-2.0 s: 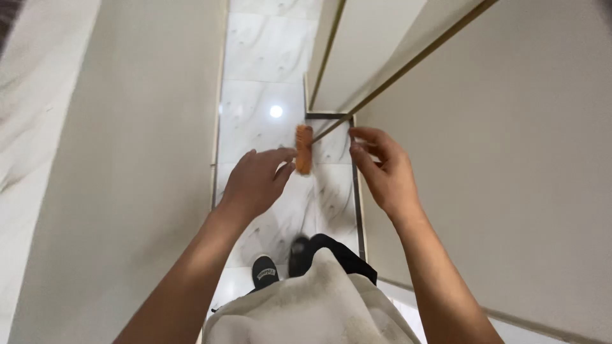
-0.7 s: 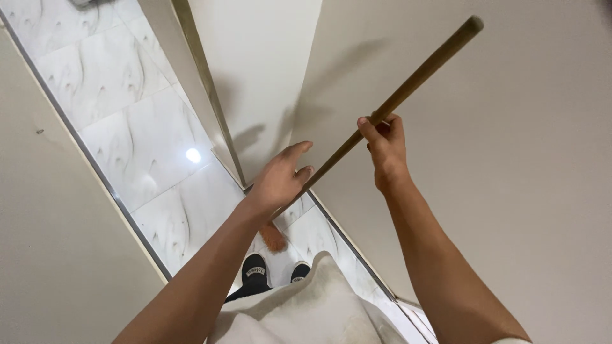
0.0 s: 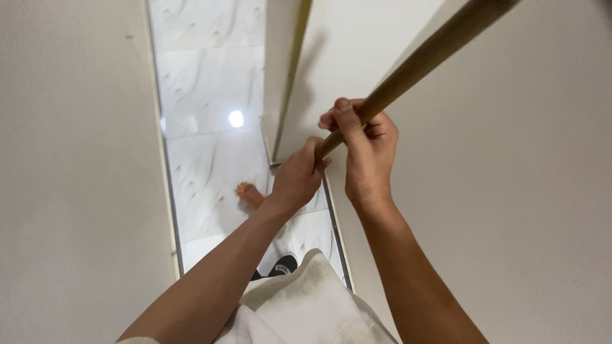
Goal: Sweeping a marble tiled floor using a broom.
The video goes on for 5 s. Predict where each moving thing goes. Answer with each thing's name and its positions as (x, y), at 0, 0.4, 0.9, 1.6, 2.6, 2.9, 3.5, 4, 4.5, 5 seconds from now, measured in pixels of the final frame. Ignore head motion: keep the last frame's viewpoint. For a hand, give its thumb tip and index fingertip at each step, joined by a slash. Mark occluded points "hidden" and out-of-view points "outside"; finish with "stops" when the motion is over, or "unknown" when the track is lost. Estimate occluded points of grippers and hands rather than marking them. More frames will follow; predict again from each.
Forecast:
wooden-handled broom with orange bristles: (325, 147) (268, 182) (183, 122) (146, 128) (197, 121) (194, 131) (166, 158) (267, 252) (254, 255) (265, 340)
left hand: (327, 159)/(321, 146) (280, 173)/(273, 179) (214, 125)/(215, 124) (189, 144)/(195, 130) (238, 144)/(236, 141) (247, 155)/(243, 157) (203, 159)/(198, 163) (287, 226)/(282, 230) (276, 232)/(267, 219) (297, 293)/(288, 293)
right hand: (342, 101)/(332, 113) (259, 161)/(270, 177) (167, 124)/(172, 120) (122, 124)/(107, 126) (154, 85)/(157, 112) (157, 43)/(160, 96) (138, 165)/(154, 187) (255, 237)/(275, 273) (251, 311)/(258, 329) outside

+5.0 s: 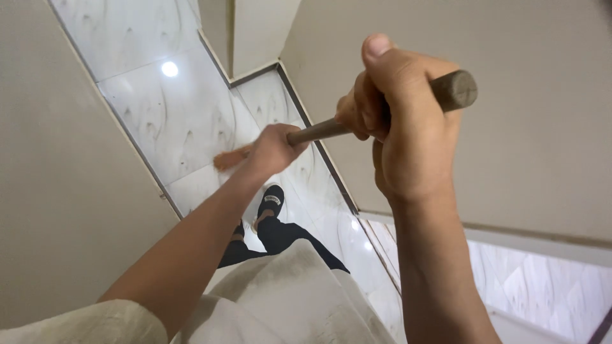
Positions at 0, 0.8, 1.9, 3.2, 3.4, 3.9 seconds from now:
wooden-handled broom with orange bristles: (299, 137) (295, 191) (424, 222) (420, 303) (426, 312) (388, 286)
left hand: (308, 142)/(298, 148) (284, 168)/(274, 177) (390, 200)/(381, 202) (390, 261)/(376, 263) (393, 267)/(379, 265) (368, 245)/(361, 244)
right hand: (376, 44)/(378, 125) (362, 209)/(359, 231) (576, 238)/(547, 262) outside outside outside

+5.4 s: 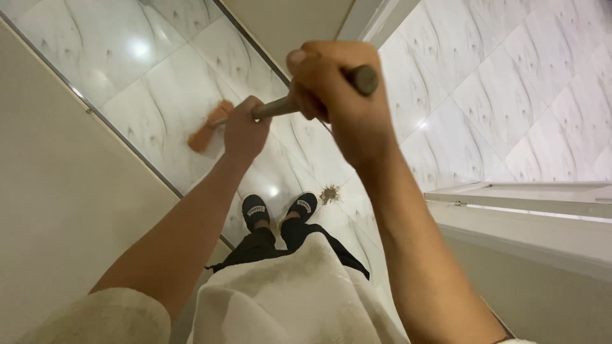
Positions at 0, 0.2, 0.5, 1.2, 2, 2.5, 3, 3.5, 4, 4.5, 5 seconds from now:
wooden-handled broom with orange bristles: (266, 111) (299, 117) (339, 135) (418, 137) (435, 150) (468, 193) (432, 194) (519, 223) (508, 230) (547, 244) (517, 248)
left hand: (270, 109)/(262, 112) (308, 117)/(296, 123) (339, 129)/(328, 137) (388, 131)/(382, 136) (396, 151)/(391, 150) (431, 187)/(419, 189) (398, 180)/(388, 185) (468, 199)/(454, 209) (455, 204)/(443, 213) (487, 219)/(474, 221) (466, 228)/(453, 231)
right hand: (299, 62)/(314, 104) (361, 32)/(375, 93) (454, 61)/(460, 130) (568, 78)/(548, 128) (564, 132)/(552, 159) outside (570, 209)/(558, 242) outside outside outside outside

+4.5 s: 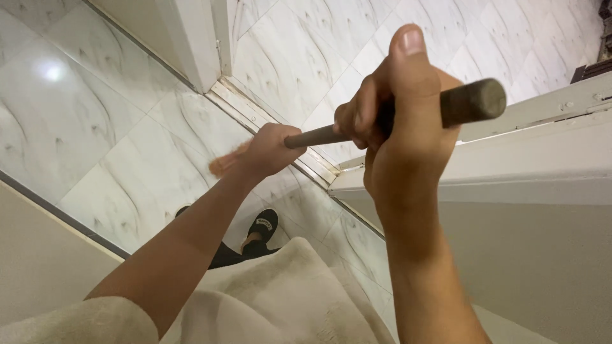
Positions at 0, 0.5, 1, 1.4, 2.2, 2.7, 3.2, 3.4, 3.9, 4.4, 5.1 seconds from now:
wooden-handled broom with orange bristles: (297, 140) (256, 148) (38, 96) outside outside hidden hidden hidden hidden hidden outside
left hand: (303, 146)/(292, 152) (281, 159)/(270, 166) (146, 112)/(135, 125) (0, 81)/(1, 94) outside outside outside outside outside outside outside
right hand: (400, 45)/(374, 125) (284, 28)/(281, 126) unknown

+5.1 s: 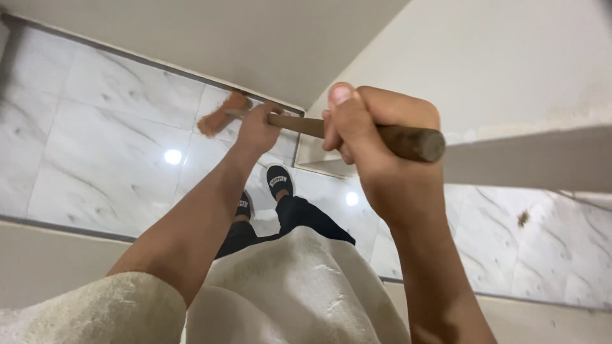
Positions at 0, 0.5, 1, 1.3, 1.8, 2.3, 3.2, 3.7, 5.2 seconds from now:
wooden-handled broom with orange bristles: (281, 121) (317, 152) (268, 159) (240, 137) (270, 177) (295, 151) (157, 114) outside outside
left hand: (288, 114)/(280, 112) (332, 156)/(318, 157) (292, 163)/(284, 160) (257, 132)/(257, 126) (296, 174)/(290, 176) (310, 150)/(305, 142) (190, 113)/(190, 117) outside (57, 38)/(51, 24)
right hand: (332, 99)/(327, 151) (402, 113)/(359, 174) (344, 130)/(304, 200) (222, 149)/(220, 173) (321, 118)/(300, 186) (328, 146)/(309, 200) outside/(134, 69) outside outside

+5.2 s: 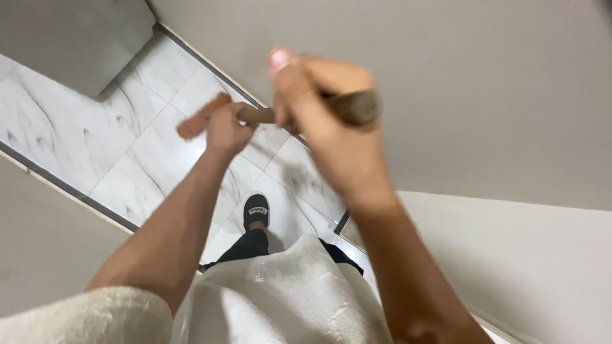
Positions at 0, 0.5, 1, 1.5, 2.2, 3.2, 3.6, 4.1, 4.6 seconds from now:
wooden-handled broom with orange bristles: (252, 116) (270, 119) (236, 119) (300, 128) (280, 130) (297, 136) (330, 164) (346, 172) (356, 233)
left hand: (254, 123)/(254, 111) (262, 132)/(266, 121) (234, 121)/(240, 109) (294, 136)/(309, 126) (279, 116)/(282, 118) (286, 133)/(295, 129) (332, 156)/(313, 167) (335, 165)/(323, 165) (339, 203)/(324, 210)
right hand: (278, 58)/(285, 122) (355, 52)/(338, 137) (246, 128)/(254, 159) (375, 74)/(355, 146) (332, 136)/(329, 174) (359, 157)/(353, 193) (429, 163)/(409, 217) (502, 190)/(475, 245) (455, 300)/(448, 335)

